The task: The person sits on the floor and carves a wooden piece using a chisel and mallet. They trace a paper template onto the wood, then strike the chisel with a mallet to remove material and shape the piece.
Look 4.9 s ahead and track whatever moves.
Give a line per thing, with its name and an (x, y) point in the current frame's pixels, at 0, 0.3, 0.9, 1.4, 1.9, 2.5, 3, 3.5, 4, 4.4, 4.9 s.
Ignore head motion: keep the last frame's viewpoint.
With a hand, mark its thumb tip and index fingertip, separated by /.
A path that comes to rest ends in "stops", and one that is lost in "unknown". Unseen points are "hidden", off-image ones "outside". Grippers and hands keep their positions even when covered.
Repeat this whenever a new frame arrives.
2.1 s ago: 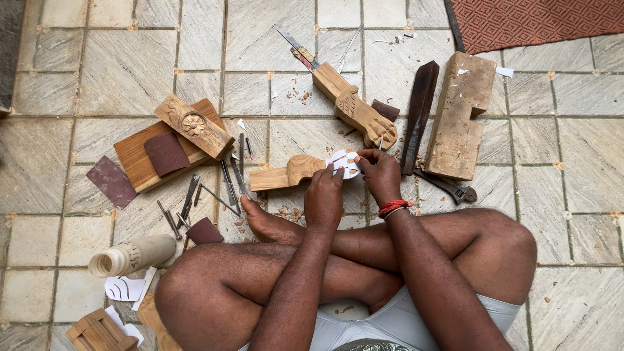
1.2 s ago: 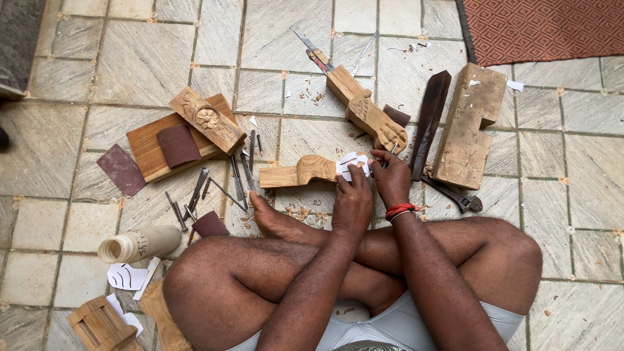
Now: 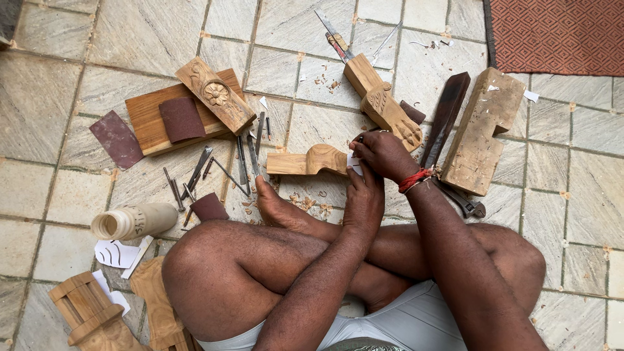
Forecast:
white paper paw template: (354, 163) (355, 162) (357, 161) (363, 163) stops
thin black and white pen: (359, 140) (360, 138) (371, 138) (393, 146) (391, 153) (392, 155) (398, 156) (396, 159) stops
right hand: (351, 146)/(357, 148) (351, 145)/(362, 149) (363, 145)/(369, 149) (395, 140)/(387, 146) (390, 149)/(385, 149) (391, 152)/(387, 153) (399, 151)/(393, 154) (395, 157)/(391, 157) stops

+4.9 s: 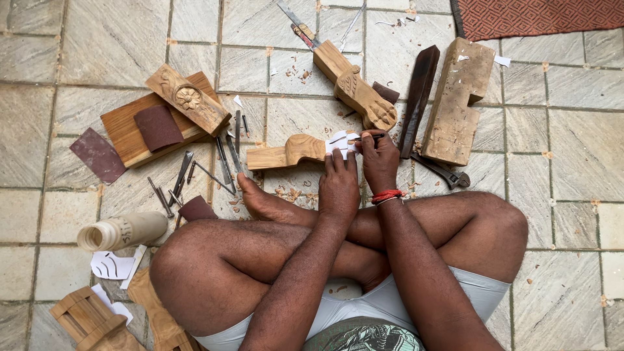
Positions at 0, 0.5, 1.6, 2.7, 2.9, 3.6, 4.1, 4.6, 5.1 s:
thin black and white pen: (369, 137) (366, 136) (338, 129) (365, 138) stops
right hand: (367, 133)/(363, 136) (364, 132)/(362, 135) (333, 137)/(342, 139) (361, 135)/(360, 140) (360, 136)/(359, 141) (359, 138)/(361, 143) (358, 138)/(358, 142) (362, 135)/(363, 142) (357, 137)/(358, 140)

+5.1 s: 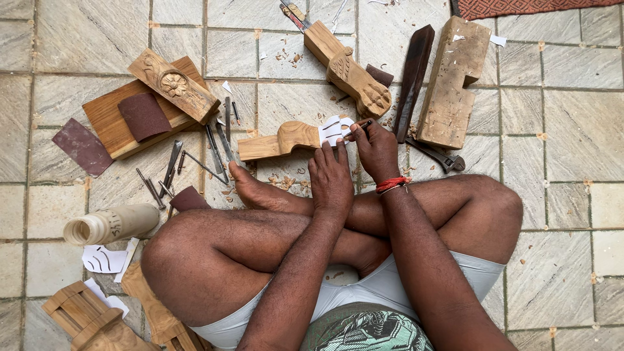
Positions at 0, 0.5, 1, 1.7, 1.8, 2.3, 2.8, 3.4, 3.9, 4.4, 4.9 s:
curved wooden furniture leg blank: (295, 138) (295, 138) (295, 138) (295, 138) (295, 138) (295, 138) (295, 138) (295, 138) (295, 138) (295, 138) (286, 128)
white paper paw template: (336, 130) (338, 129) (339, 131) (363, 101) (364, 106) (419, 79) (429, 76) (424, 70) (418, 75) (412, 95) (405, 121)
thin black and white pen: (358, 129) (359, 128) (373, 123) (390, 106) (387, 109) (440, 100) (449, 99) hidden hidden (401, 86) (394, 136)
left hand: (340, 168)/(337, 138) (340, 167)/(337, 137) (340, 167)/(338, 137) (333, 183)/(305, 148) (324, 191)/(294, 153) (290, 239)/(252, 195) (307, 267)/(277, 217) (234, 278)/(181, 233) (223, 282)/(151, 229) (307, 125)/(308, 128) (304, 119)/(293, 125)
right hand: (353, 126)/(354, 129) (355, 124)/(356, 129) (371, 117)/(367, 125) (372, 105)/(380, 99) (371, 103)/(379, 97) (427, 87)/(440, 83) (437, 84)/(451, 82) (436, 80)/(449, 79) (433, 85)/(445, 82) (399, 86)/(399, 73) (329, 156)/(341, 113)

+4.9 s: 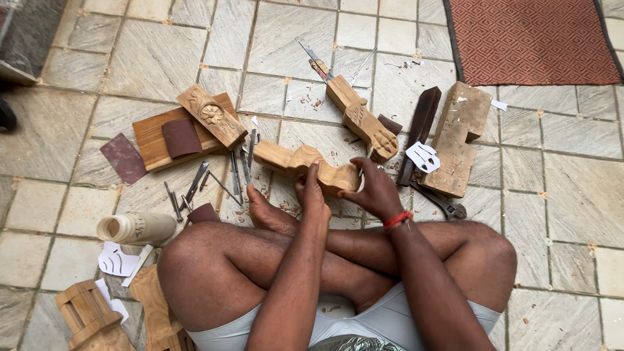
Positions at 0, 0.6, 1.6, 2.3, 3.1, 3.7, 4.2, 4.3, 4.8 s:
curved wooden furniture leg blank: (306, 166) (347, 189) (345, 190) (344, 192) stops
thin black and white pen: (398, 186) (388, 240) (374, 234) (376, 242) (375, 239) (367, 234) (367, 237) (367, 240) (366, 242)
left hand: (319, 166)/(309, 172) (351, 191)/(349, 199) (346, 193)/(355, 200) (343, 191)/(352, 201) (343, 192)/(351, 203) stops
right hand: (339, 198)/(352, 162) (393, 230)/(380, 233) (367, 234)/(364, 233) (367, 243)/(367, 243) (364, 238)/(364, 239) (359, 235)/(357, 237) (359, 239)/(357, 239) (358, 243)/(359, 242) (359, 245)/(359, 244)

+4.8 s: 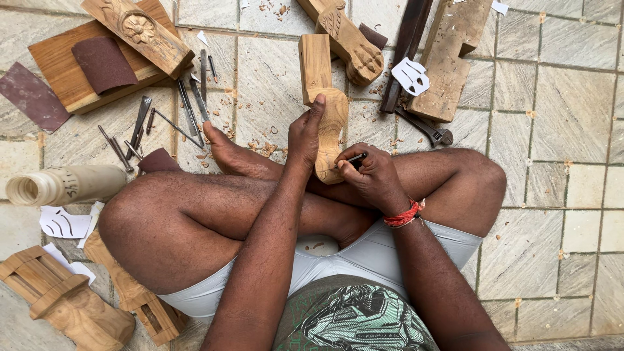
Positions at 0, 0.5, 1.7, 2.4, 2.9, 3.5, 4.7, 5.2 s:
thin black and white pen: (350, 160) (357, 178) (343, 180) (350, 178) (349, 179) (367, 188) (353, 184) (357, 181)
right hand: (342, 163)/(341, 162) (344, 175)/(344, 170) (333, 179)/(336, 177) (340, 177)/(344, 176) (340, 179)/(344, 176) (356, 185)/(359, 185) (343, 181)/(350, 180) (348, 178)/(354, 180)

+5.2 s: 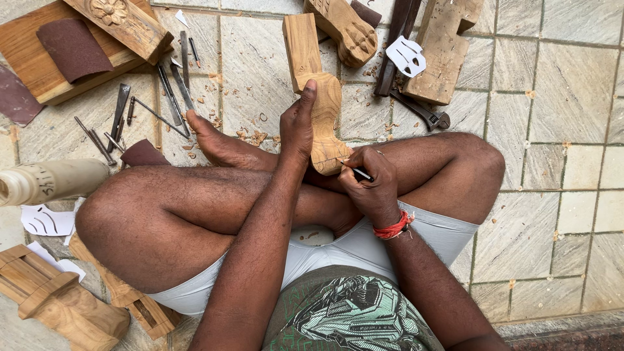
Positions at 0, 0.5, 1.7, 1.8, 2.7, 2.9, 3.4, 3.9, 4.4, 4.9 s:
curved wooden furniture leg blank: (317, 94) (319, 93) (320, 93) (320, 92) (317, 92) (309, 91) (291, 81) (267, 45) (268, 42) (269, 57)
white paper paw template: (406, 57) (406, 57) (406, 57) (406, 57) (406, 57) (406, 57) (406, 57) (406, 57) (411, 29) (413, 43)
thin black and white pen: (356, 170) (362, 167) (362, 165) (361, 165) (388, 162) (375, 164) (376, 121) (346, 88) (446, 19) (357, 60)
left hand: (312, 86)/(323, 97) (315, 85)/(321, 94) (314, 81)/(326, 97) (315, 82)/(325, 96) (312, 83)/(319, 91) (299, 81)/(310, 83) (264, 87)/(283, 59) (282, 41)/(276, 36) (285, 42)/(271, 44) (282, 78)/(273, 29)
right hand: (347, 167)/(352, 168) (351, 161)/(360, 162) (350, 165)/(358, 162) (351, 165)/(358, 162) (374, 154)/(374, 144) (350, 162)/(373, 126) (337, 155)/(362, 107) (337, 114)/(347, 64) (412, 46)/(440, 10) (344, 55)/(337, 55)

